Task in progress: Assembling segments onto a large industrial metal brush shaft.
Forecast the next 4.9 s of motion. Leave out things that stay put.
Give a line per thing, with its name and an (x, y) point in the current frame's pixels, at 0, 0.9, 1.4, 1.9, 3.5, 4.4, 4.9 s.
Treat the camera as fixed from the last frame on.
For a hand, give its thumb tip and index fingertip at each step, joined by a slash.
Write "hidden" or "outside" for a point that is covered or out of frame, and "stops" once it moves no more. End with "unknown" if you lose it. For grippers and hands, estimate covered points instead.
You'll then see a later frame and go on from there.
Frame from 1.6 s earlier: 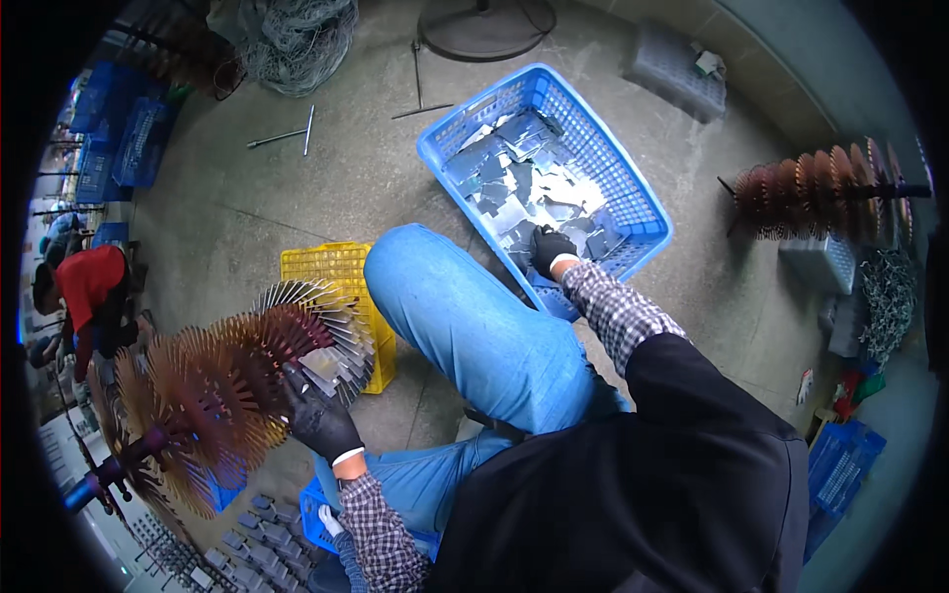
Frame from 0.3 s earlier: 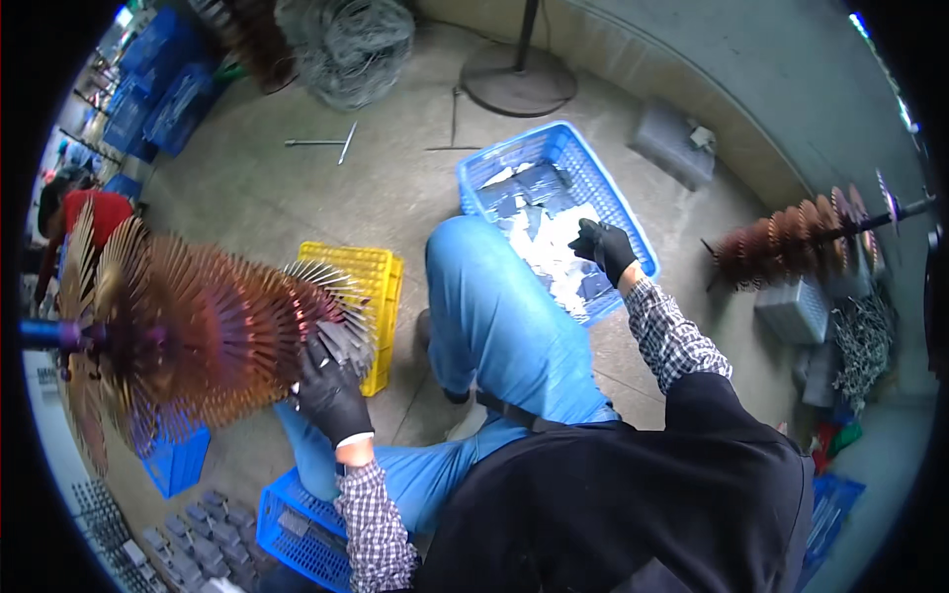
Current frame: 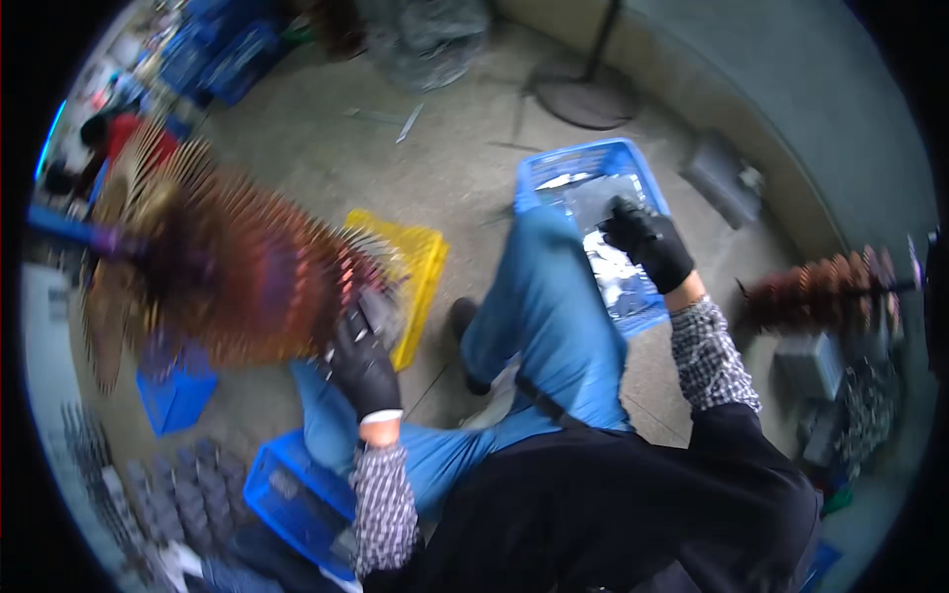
flat gray metal plate: (605, 202) (442, 350) (394, 277) (387, 286) (385, 289) hidden hidden
shaft with copper-colored spoked discs: (237, 274) (230, 277) (223, 276) (221, 277) (219, 272) (247, 289) (241, 301)
left hand: (376, 342)/(353, 314) (420, 358)/(422, 330) (396, 340)/(364, 314) (391, 322)/(349, 302) (381, 297)/(361, 289) (363, 316)/(343, 287) (363, 319)/(341, 292)
right hand: (625, 203)/(609, 208) (453, 348)/(448, 328) (403, 289)/(407, 294) (395, 295)/(402, 307) (399, 303)/(391, 298) (590, 249)/(597, 230) (557, 308)/(563, 307)

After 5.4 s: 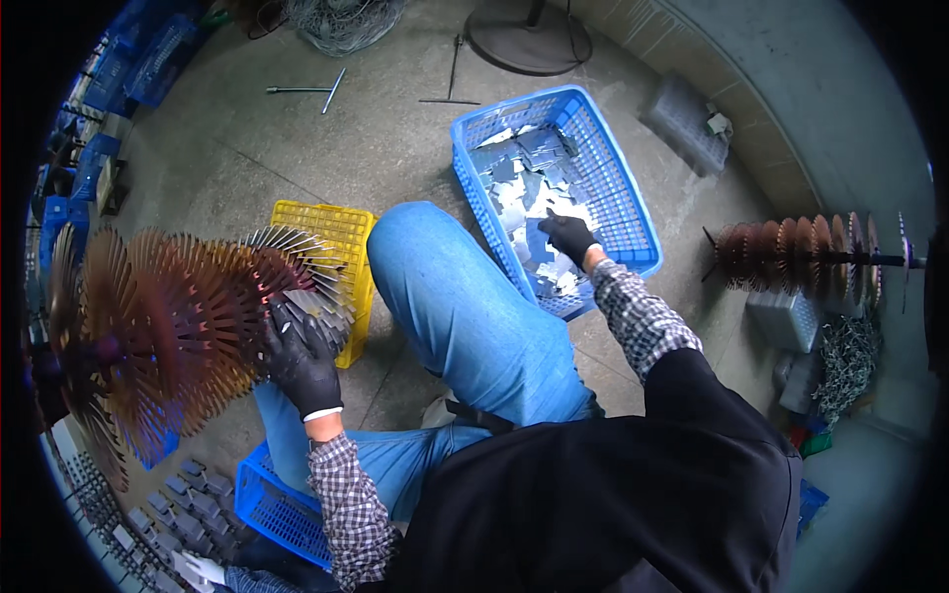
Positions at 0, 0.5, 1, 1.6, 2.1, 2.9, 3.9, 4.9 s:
flat gray metal plate: (541, 228) (515, 155) (329, 268) (324, 279) (319, 280) (319, 277) hidden hidden
shaft with copper-colored spoked discs: (178, 326) (166, 319) (151, 328) (156, 333) (152, 322) (146, 317) (172, 340) (169, 350)
left hand: (309, 325)/(280, 302) (317, 326)/(292, 305) (322, 312)/(289, 299) (324, 315)/(287, 298) (324, 310)/(296, 302) (320, 292)/(293, 284) (311, 320)/(297, 304) (308, 325)/(282, 299)
right hand: (544, 233)/(545, 237) (540, 174)/(526, 156) (344, 267)/(344, 265) (342, 279)/(343, 281) (334, 287)/(338, 287) (339, 291)/(329, 283) (415, 167)/(408, 138) (566, 207)/(567, 222)

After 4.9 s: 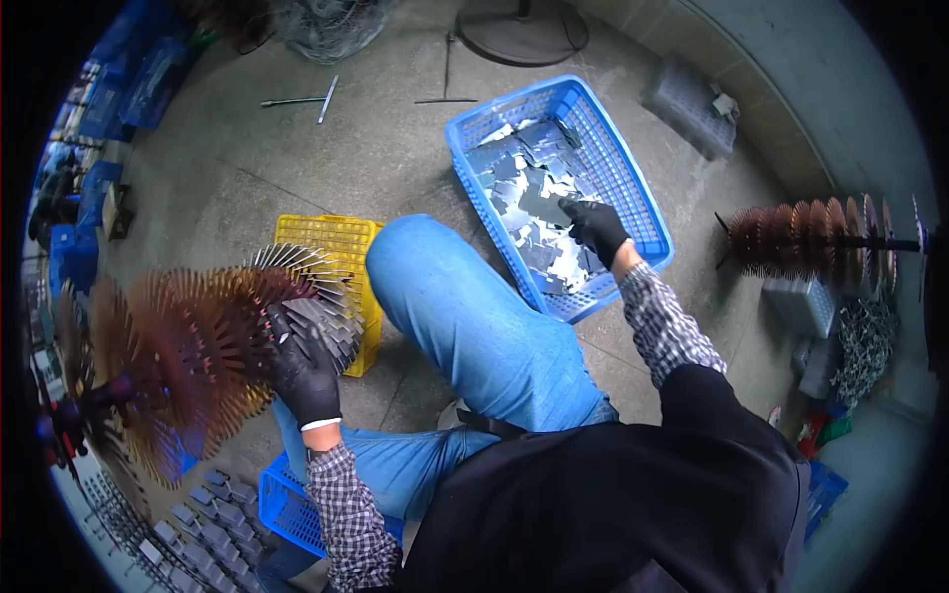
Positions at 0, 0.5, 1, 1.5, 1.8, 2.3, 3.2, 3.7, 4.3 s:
flat gray metal plate: (555, 209) (391, 331) (354, 284) (329, 269) (325, 277) (323, 275) (316, 275) stops
shaft with copper-colored spoked discs: (185, 363) (168, 343) (168, 354) (180, 357) (177, 358) (180, 351) (175, 344) (176, 339) (166, 326)
left hand: (314, 334)/(288, 311) (379, 354)/(355, 319) (369, 357)/(353, 330) (347, 379)/(323, 353) (336, 371)/(313, 345) (337, 353)/(300, 331) (327, 302)/(291, 295) (329, 293)/(295, 288) (324, 288)/(290, 278)
right hand: (569, 205)/(570, 219) (406, 314)/(414, 320) (371, 294)/(379, 289) (340, 269)/(349, 265) (340, 279)/(348, 274) (338, 279)/(347, 275) (334, 285)/(336, 280) (337, 282)/(334, 277) (335, 280)/(321, 278)

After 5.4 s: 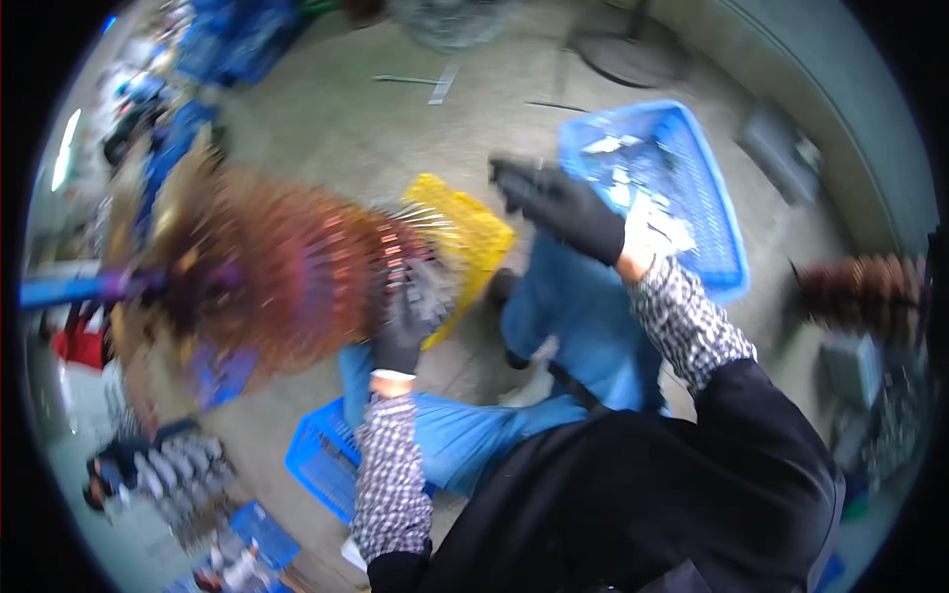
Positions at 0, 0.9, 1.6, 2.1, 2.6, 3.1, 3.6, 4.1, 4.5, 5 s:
flat gray metal plate: hidden hidden hidden (649, 182) (441, 252) (432, 259) stops
shaft with copper-colored spoked discs: (267, 274) (280, 272) (273, 276) (268, 279) (262, 282) (256, 285) (256, 279) (258, 278) (256, 276) (248, 274)
right hand: (514, 201)/(506, 177) (604, 292)/(608, 288) (627, 270)/(631, 269) (672, 190)/(660, 191) (448, 241)/(448, 249) (440, 253)/(441, 256) (442, 252)/(440, 256) (443, 259)/(441, 260) (446, 262)/(445, 262) (438, 269)/(436, 264)

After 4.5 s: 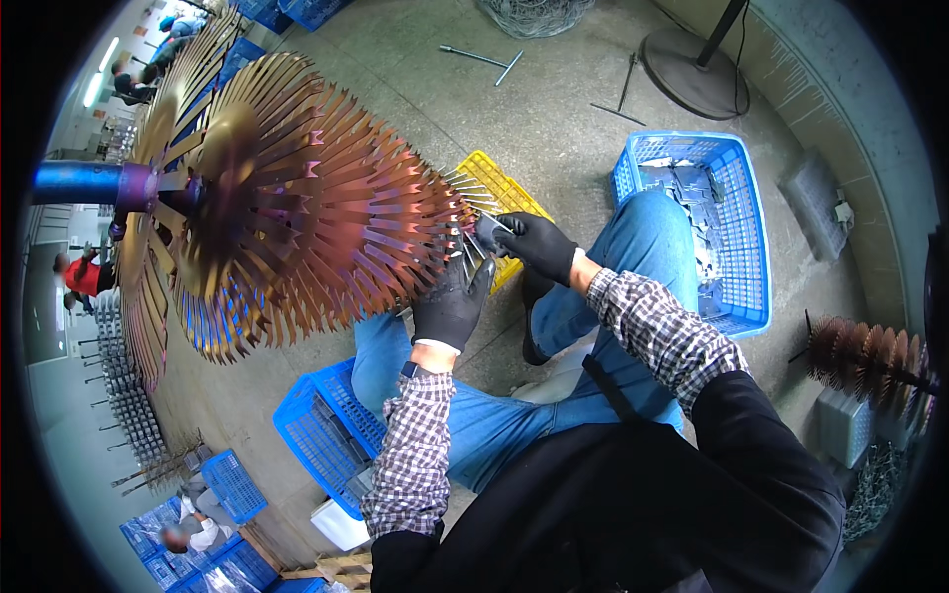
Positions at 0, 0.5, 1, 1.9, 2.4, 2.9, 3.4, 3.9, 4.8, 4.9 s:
shaft with copper-colored spoked discs: (304, 208) (294, 205) (295, 197) (303, 219) (308, 224) (298, 219) (294, 211) (301, 212) (319, 234) (320, 229)
left hand: (492, 265)/(465, 244) (492, 254)/(461, 222) (495, 247)/(471, 228) (443, 262)/(433, 237) (466, 271)/(456, 235) (472, 269)/(468, 236) (473, 265)/(467, 237) (471, 259)/(461, 234) (463, 291)/(458, 261) (464, 292)/(457, 259)
right hand: (504, 237)/(502, 237) (496, 242)/(493, 236) (501, 244)/(486, 228) (706, 168)/(701, 154) (589, 277)/(581, 258) (495, 279)/(510, 277) (491, 274)/(499, 270) (490, 277)/(496, 272) (633, 196)/(625, 211) (661, 186)/(654, 194)

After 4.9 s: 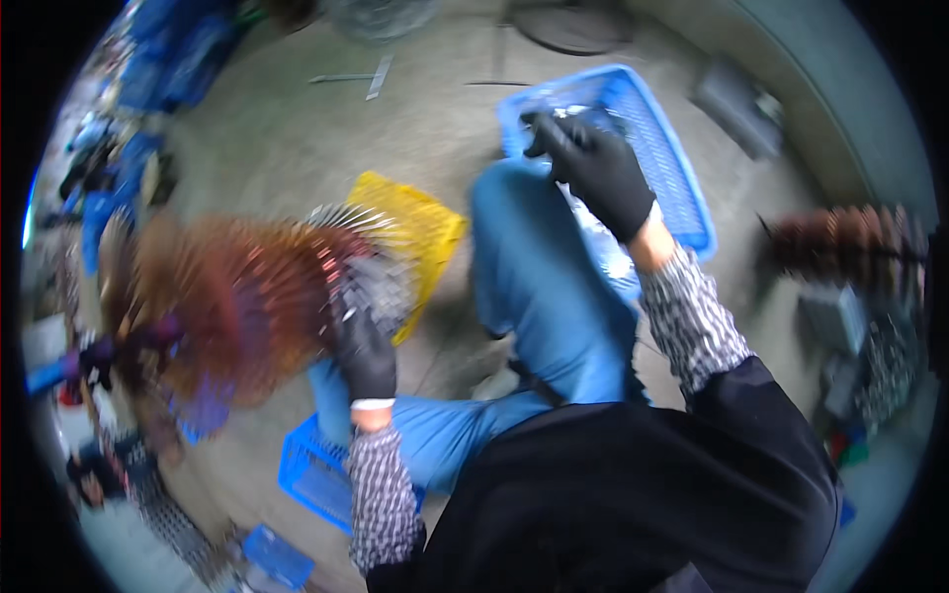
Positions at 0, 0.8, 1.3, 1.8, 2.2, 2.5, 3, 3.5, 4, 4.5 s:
flat gray metal plate: hidden hidden hidden (639, 162) (475, 253) (452, 310) (403, 221) (393, 231) (386, 236) (380, 236)
shaft with copper-colored spoked discs: (237, 304) (218, 284) (218, 284) (218, 284) (218, 284) (218, 284) (227, 291) (232, 300) stops
left hand: (385, 316)/(368, 287) (458, 348)/(427, 316) (454, 356)/(427, 329) (433, 356)/(419, 325) (464, 302)/(459, 271) (430, 310)/(447, 291) (413, 319)/(402, 290) (407, 306)/(375, 276) (397, 291)/(363, 268) (386, 267)/(359, 248)
right hand: (543, 150)/(544, 159) (588, 266)/(594, 249) (630, 252)/(640, 243) (659, 166)/(658, 182) (531, 255)/(523, 254) (498, 291)/(471, 258) (413, 224)/(425, 231) (398, 235)/(411, 241) (394, 241)/(410, 243) (394, 246)/(400, 244)

